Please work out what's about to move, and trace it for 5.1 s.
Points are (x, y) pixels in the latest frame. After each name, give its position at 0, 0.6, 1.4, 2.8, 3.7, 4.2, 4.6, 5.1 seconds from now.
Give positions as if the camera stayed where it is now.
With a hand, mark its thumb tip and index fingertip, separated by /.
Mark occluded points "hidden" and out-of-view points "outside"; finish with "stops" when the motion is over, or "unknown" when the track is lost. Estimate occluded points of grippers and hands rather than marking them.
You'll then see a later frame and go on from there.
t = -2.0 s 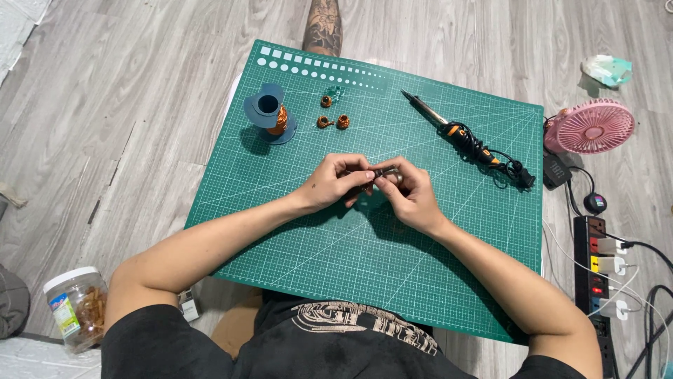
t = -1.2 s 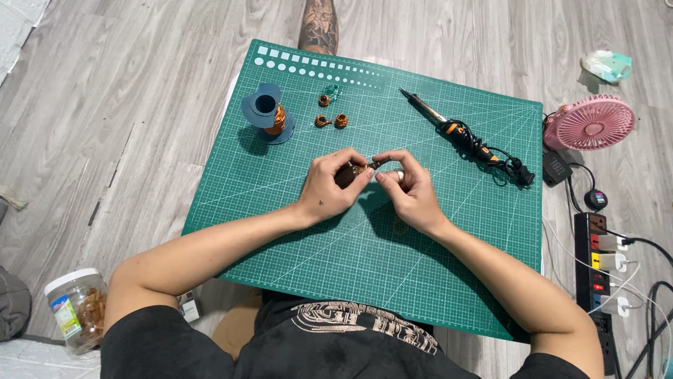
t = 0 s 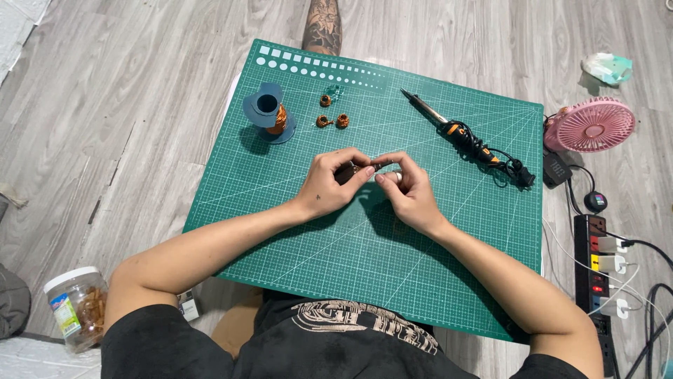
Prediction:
left hand: (368, 169)/(373, 170) (367, 168)/(370, 168) (368, 170)/(372, 170) (367, 178)/(372, 180) (367, 179)/(366, 182) (365, 181)/(364, 185) (367, 183)/(366, 184) (376, 183)/(369, 178)
right hand: (379, 175)/(374, 161) (379, 175)/(376, 151) (381, 174)/(378, 149) (375, 181)/(367, 169) (375, 181)/(367, 170) (374, 183)/(361, 172) (373, 182)/(362, 169) (376, 180)/(368, 169)

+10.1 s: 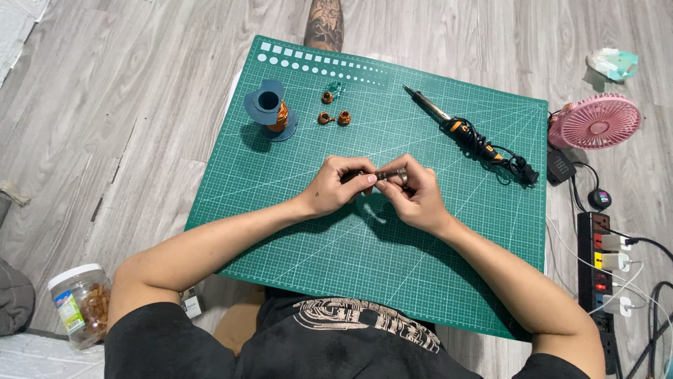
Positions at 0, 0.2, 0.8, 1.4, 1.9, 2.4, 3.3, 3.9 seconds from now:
left hand: (375, 175)/(374, 188) (373, 176)/(375, 186) (373, 175)/(373, 187) (375, 177)/(376, 184) (376, 179)/(378, 185) (374, 190)/(376, 195) (374, 188)/(378, 192) (381, 188)/(381, 184)
right hand: (377, 180)/(377, 172) (378, 180)/(376, 170) (380, 177)/(376, 169) (381, 176)/(377, 168) (376, 184)/(374, 172) (382, 191)/(368, 183) (383, 189)/(370, 180) (385, 182)/(372, 173)

